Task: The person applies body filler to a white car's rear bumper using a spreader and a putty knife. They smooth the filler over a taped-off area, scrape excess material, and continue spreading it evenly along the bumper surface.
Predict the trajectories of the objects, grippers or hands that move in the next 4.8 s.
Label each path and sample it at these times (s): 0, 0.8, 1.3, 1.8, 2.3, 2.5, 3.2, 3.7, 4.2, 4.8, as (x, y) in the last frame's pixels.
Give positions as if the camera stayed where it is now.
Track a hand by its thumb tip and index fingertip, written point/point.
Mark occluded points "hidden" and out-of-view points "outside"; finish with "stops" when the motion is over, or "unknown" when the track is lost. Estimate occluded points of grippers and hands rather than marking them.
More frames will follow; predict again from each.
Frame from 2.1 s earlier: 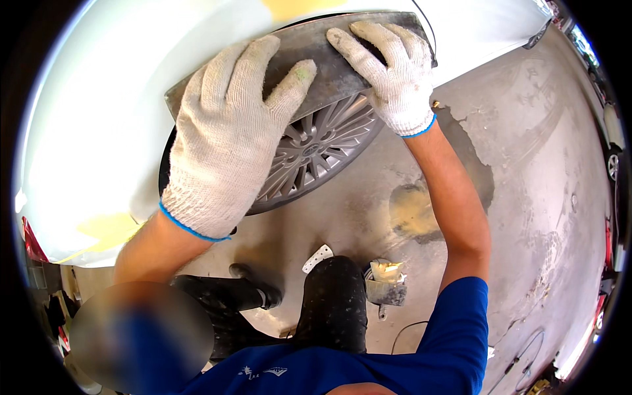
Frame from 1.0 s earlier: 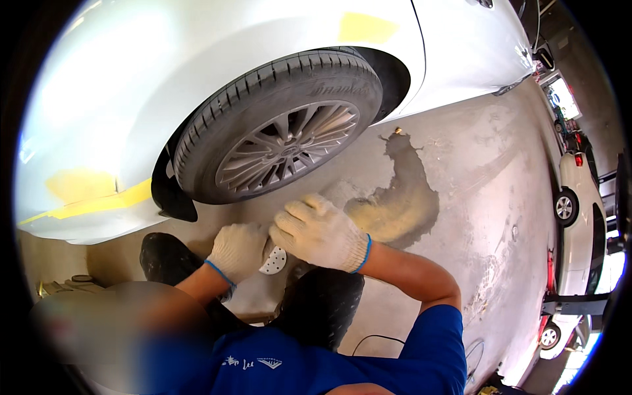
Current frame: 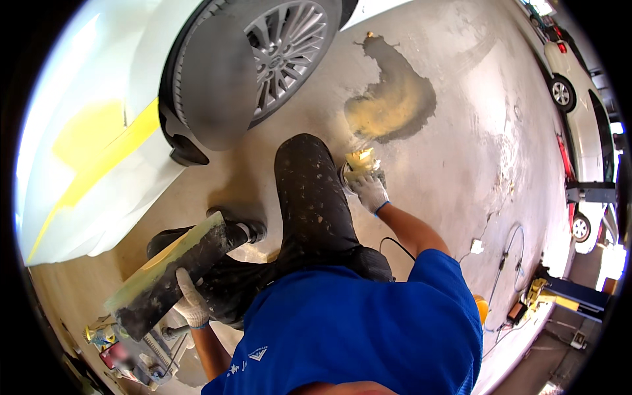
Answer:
long dark metal filler blade: (168, 275) (176, 254) (186, 243) (189, 240) (173, 307) (147, 300) (157, 308) (153, 320) (161, 306) (158, 294)
yellow-stained rectangular spreader: (363, 178) outside outside outside (224, 125) (190, 190) (166, 279) (169, 332) (187, 282) (211, 279)
left hand: (179, 270)/(172, 262) (189, 252)/(183, 245) (202, 240)/(196, 233) (208, 241)/(207, 237) (183, 297)/(172, 288) (155, 299)/(150, 287) (171, 309)/(165, 294) (191, 328)/(182, 314) (190, 316)/(184, 304) (183, 309)/(177, 295)
right hand: (360, 192)/(351, 180) outside outside outside (234, 93)/(225, 92) (213, 156)/(204, 152) (190, 240)/(185, 233) (173, 295)/(170, 292) (204, 248)/(194, 235) (210, 254)/(209, 253)

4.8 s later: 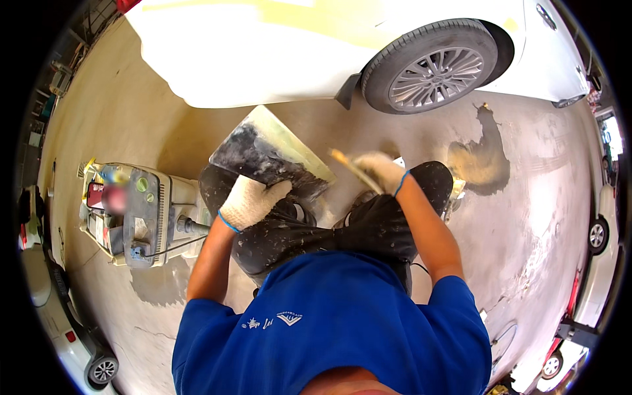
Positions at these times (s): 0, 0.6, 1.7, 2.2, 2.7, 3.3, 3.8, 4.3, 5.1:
long dark metal filler blade: (272, 156) (236, 155) (290, 160) (308, 163) (331, 139) (311, 114) (344, 127) (363, 125) (370, 108)
yellow-stained rectangular spreader: (357, 172) (306, 128) (298, 113) (344, 93) (357, 97) (370, 131) (480, 143) (436, 232) (480, 169)
left hand: (288, 188)/(291, 171) (269, 179)/(270, 168) (291, 182)/(290, 179) (301, 184)/(297, 184) (321, 159)/(323, 148) (313, 149)/(316, 139) (334, 141)/(333, 143) (353, 130)/(351, 134) (387, 144)/(387, 138)
right hand: (352, 160)/(342, 162) (314, 121)/(325, 95) (315, 105)/(331, 72) (357, 79)/(358, 57) (375, 94)/(397, 74) (380, 123)/(398, 109) (491, 146)/(487, 143) (445, 227)/(443, 227) (494, 168)/(487, 151)

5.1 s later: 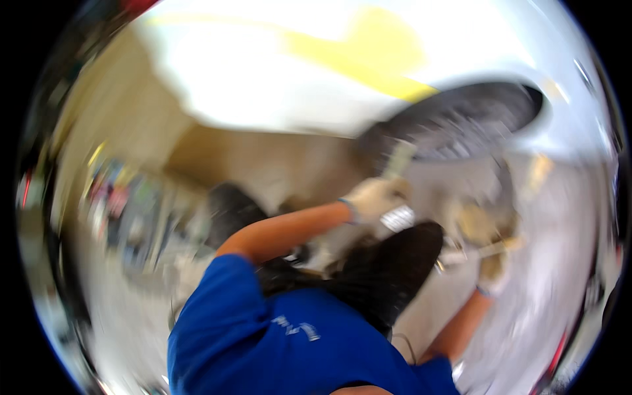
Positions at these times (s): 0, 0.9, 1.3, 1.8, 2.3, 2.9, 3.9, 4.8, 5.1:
yellow-stained rectangular spreader: (491, 250) (359, 207) (361, 208) (368, 207) (367, 208) (343, 188) (290, 185) (309, 177) (300, 177)
triangular putty knife: hidden (398, 139) (406, 139) (404, 138) (405, 139) (283, 145) (291, 168) (352, 163) (355, 171)
left hand: (403, 204)/(406, 196) (337, 184)/(338, 180) (327, 178)/(328, 176) (324, 178)/(326, 174) (327, 180)/(329, 175) (240, 192)/(247, 188) (255, 209)/(260, 205) (301, 213)/(282, 176) (303, 222)/(288, 184)
right hand: (504, 253)/(504, 232) (355, 196)/(349, 188) (356, 188)/(345, 186) (361, 189)/(348, 187) (359, 190)/(349, 188) (354, 173)/(356, 161) (304, 187)/(297, 174) (294, 180)/(295, 173) (298, 167)/(295, 162)

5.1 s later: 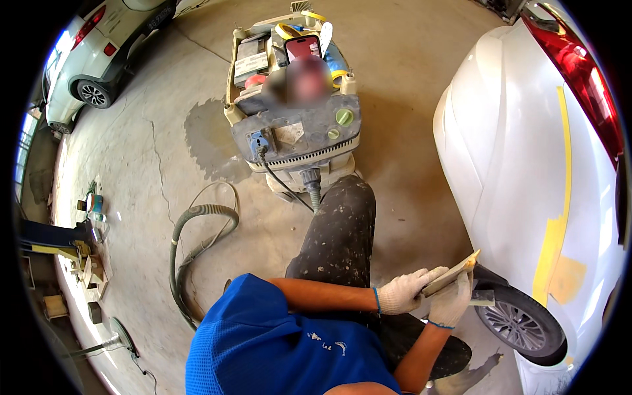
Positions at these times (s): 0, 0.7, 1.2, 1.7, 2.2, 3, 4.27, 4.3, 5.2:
yellow-stained rectangular spreader: (456, 276) (483, 292) (470, 287) (483, 296) (484, 297) (477, 298) (501, 306) (501, 303) (504, 295)
triangular putty knife: (450, 276) (450, 258) (459, 245) (462, 250) (463, 249) (457, 274) (459, 284) (456, 288) (446, 277)
left hand: (419, 298)/(442, 268) (428, 287)/(430, 265) (431, 289)/(448, 264) (434, 289)/(449, 270) (432, 288)/(446, 272) (424, 303)/(438, 292) (431, 297)/(437, 277) (428, 298)/(433, 280) (421, 298)/(426, 282)
right hand: (466, 273)/(462, 261) (485, 298)/(491, 288) (483, 293)/(488, 285) (493, 302)/(499, 294) (493, 303)/(501, 294) (490, 301)/(497, 293) (504, 308)/(509, 297) (505, 308)/(510, 296) (510, 302)/(520, 290)

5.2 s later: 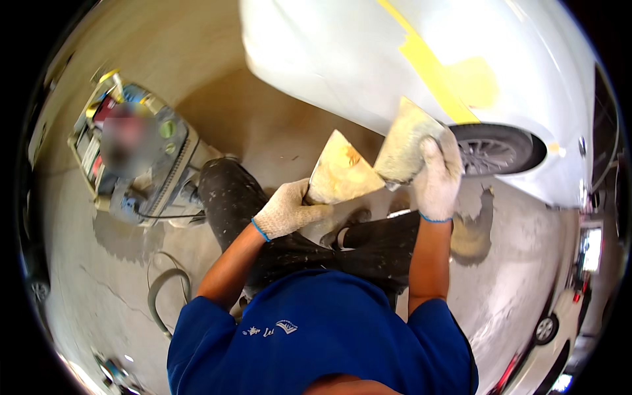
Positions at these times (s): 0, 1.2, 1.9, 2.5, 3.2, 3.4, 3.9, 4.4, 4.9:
yellow-stained rectangular spreader: (408, 143) (406, 202) (398, 218) (267, 177) (337, 162) (341, 166) (355, 159) (365, 198) (368, 197)
triangular putty knife: (341, 173) (383, 218) (368, 200) (267, 145) (297, 153) (306, 164) (312, 162) (158, 102) (124, 112)
left hand: (332, 207)/(329, 190) (369, 245)/(368, 230) (357, 236)/(356, 222) (288, 194)/(276, 172) (312, 210)/(309, 185) (313, 219)/(311, 200) (315, 200)/(300, 189) (184, 136)/(183, 136) (151, 137)/(156, 137)
right hand: (421, 144)/(421, 127) (395, 188)/(380, 174) (382, 199)/(375, 187) (283, 196)/(275, 178) (345, 152)/(343, 150) (349, 156)/(347, 152) (364, 171)/(362, 156) (371, 191)/(370, 185) (375, 191)/(376, 185)

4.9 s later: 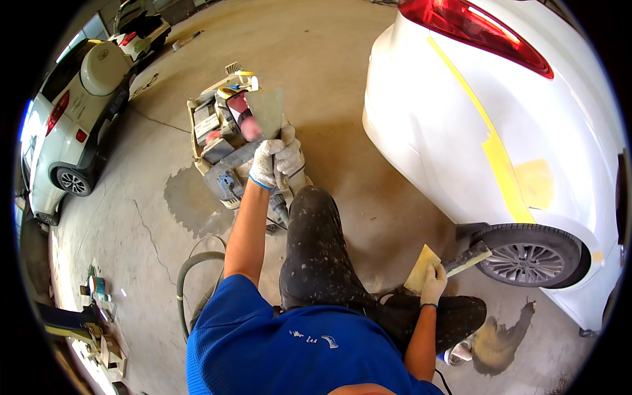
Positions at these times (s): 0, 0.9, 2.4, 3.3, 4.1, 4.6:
yellow-stained rectangular spreader: (423, 270) (379, 223) (411, 273) (421, 276) (475, 241) (465, 233)
triangular putty knife: (266, 113) (376, 206) (383, 229) (400, 240) (406, 227) (402, 232)
left hand: (281, 142)/(282, 144) (367, 236)/(370, 231) (382, 271)/(377, 265) (390, 266)/(383, 261) (399, 260)/(391, 253) (393, 259)/(388, 248)
right hand: (431, 265)/(433, 261) (377, 236)/(383, 219) (428, 274)/(429, 264) (436, 276)/(436, 262) (478, 253)/(490, 237) (466, 244)/(475, 227)

